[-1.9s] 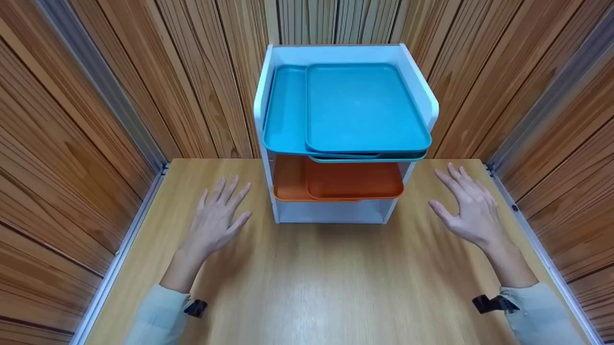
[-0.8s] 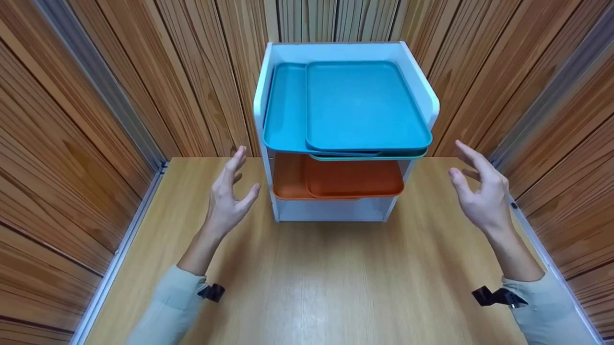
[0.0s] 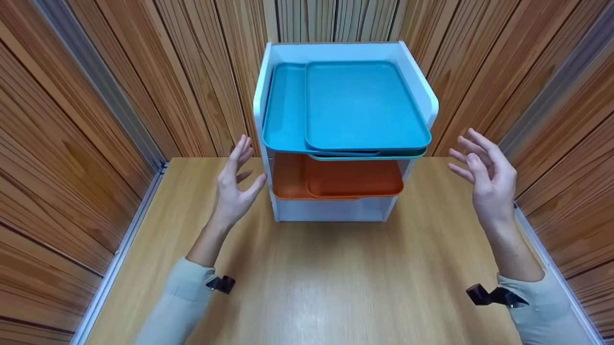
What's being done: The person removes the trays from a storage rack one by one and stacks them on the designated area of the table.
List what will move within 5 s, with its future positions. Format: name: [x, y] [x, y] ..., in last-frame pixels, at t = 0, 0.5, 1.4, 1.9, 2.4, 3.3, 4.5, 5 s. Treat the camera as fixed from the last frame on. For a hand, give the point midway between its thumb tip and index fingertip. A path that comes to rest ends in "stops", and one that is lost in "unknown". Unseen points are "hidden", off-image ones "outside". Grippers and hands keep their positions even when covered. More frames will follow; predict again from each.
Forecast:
blue plastic tray: [362, 103] [362, 103] [362, 103] [362, 103] [362, 103] [362, 103] [353, 104] [348, 104]
left hand: [259, 157] [266, 154] [269, 146] stops
right hand: [472, 142] [468, 140] [462, 136] [458, 134] [455, 133] [459, 125] [424, 121] [420, 116]

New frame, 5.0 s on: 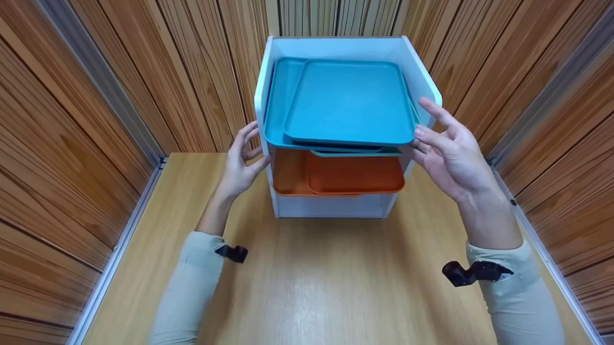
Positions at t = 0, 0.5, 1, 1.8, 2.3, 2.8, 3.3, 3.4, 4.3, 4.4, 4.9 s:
blue plastic tray: [350, 100] [351, 98] [355, 101] [364, 100] [370, 106] [367, 113] [366, 118] [365, 119] [369, 128] [371, 132] [379, 148]
right hand: [423, 112] [420, 112] [412, 115] [428, 109] [449, 110] [455, 114] [458, 116] [458, 117] [457, 121] [458, 122] [459, 131]

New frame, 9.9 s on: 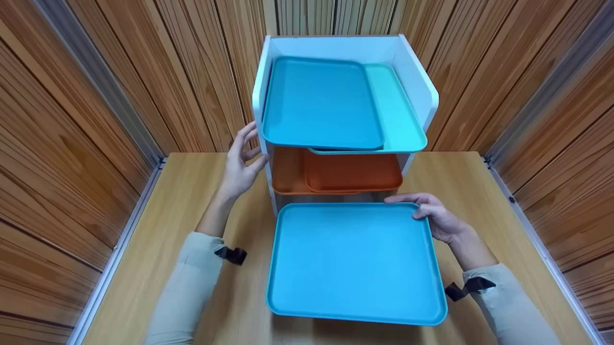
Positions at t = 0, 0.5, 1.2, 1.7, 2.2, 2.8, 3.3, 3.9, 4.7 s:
blue plastic tray: [354, 261] [349, 265] [344, 266] [342, 266] [342, 264] [339, 263] [338, 263] stops
right hand: [405, 207] [397, 216] [390, 220] [385, 222] [379, 220] [380, 221] stops

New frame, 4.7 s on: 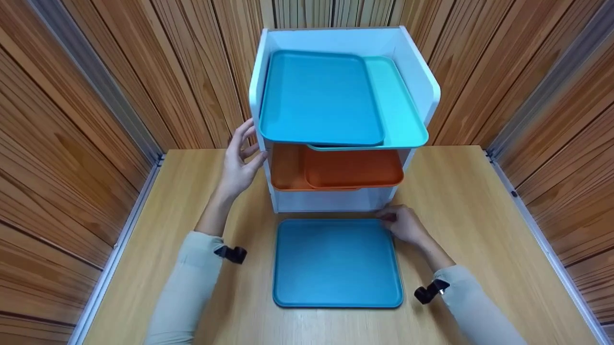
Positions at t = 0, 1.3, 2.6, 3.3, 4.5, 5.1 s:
right hand: [383, 219] [389, 208] [406, 177] [412, 117] [379, 113] [373, 109]

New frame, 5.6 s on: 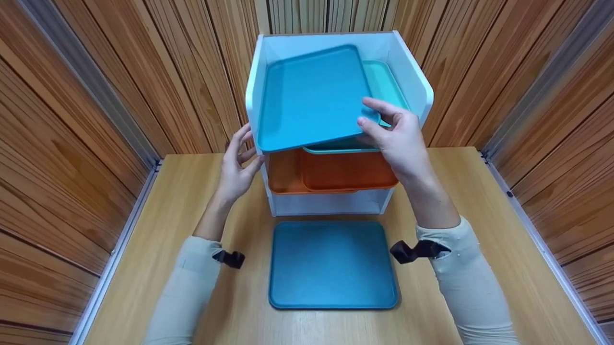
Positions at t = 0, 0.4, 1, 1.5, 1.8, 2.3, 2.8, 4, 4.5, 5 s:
blue plastic tray: [316, 96] [316, 96] [320, 100] [330, 107] [330, 107] [338, 114] [344, 123] [359, 145] [366, 155] [367, 163]
right hand: [365, 109] [368, 108] [375, 110] [400, 113] [401, 113] [412, 119] [424, 125] [451, 141] [461, 146] [457, 143]

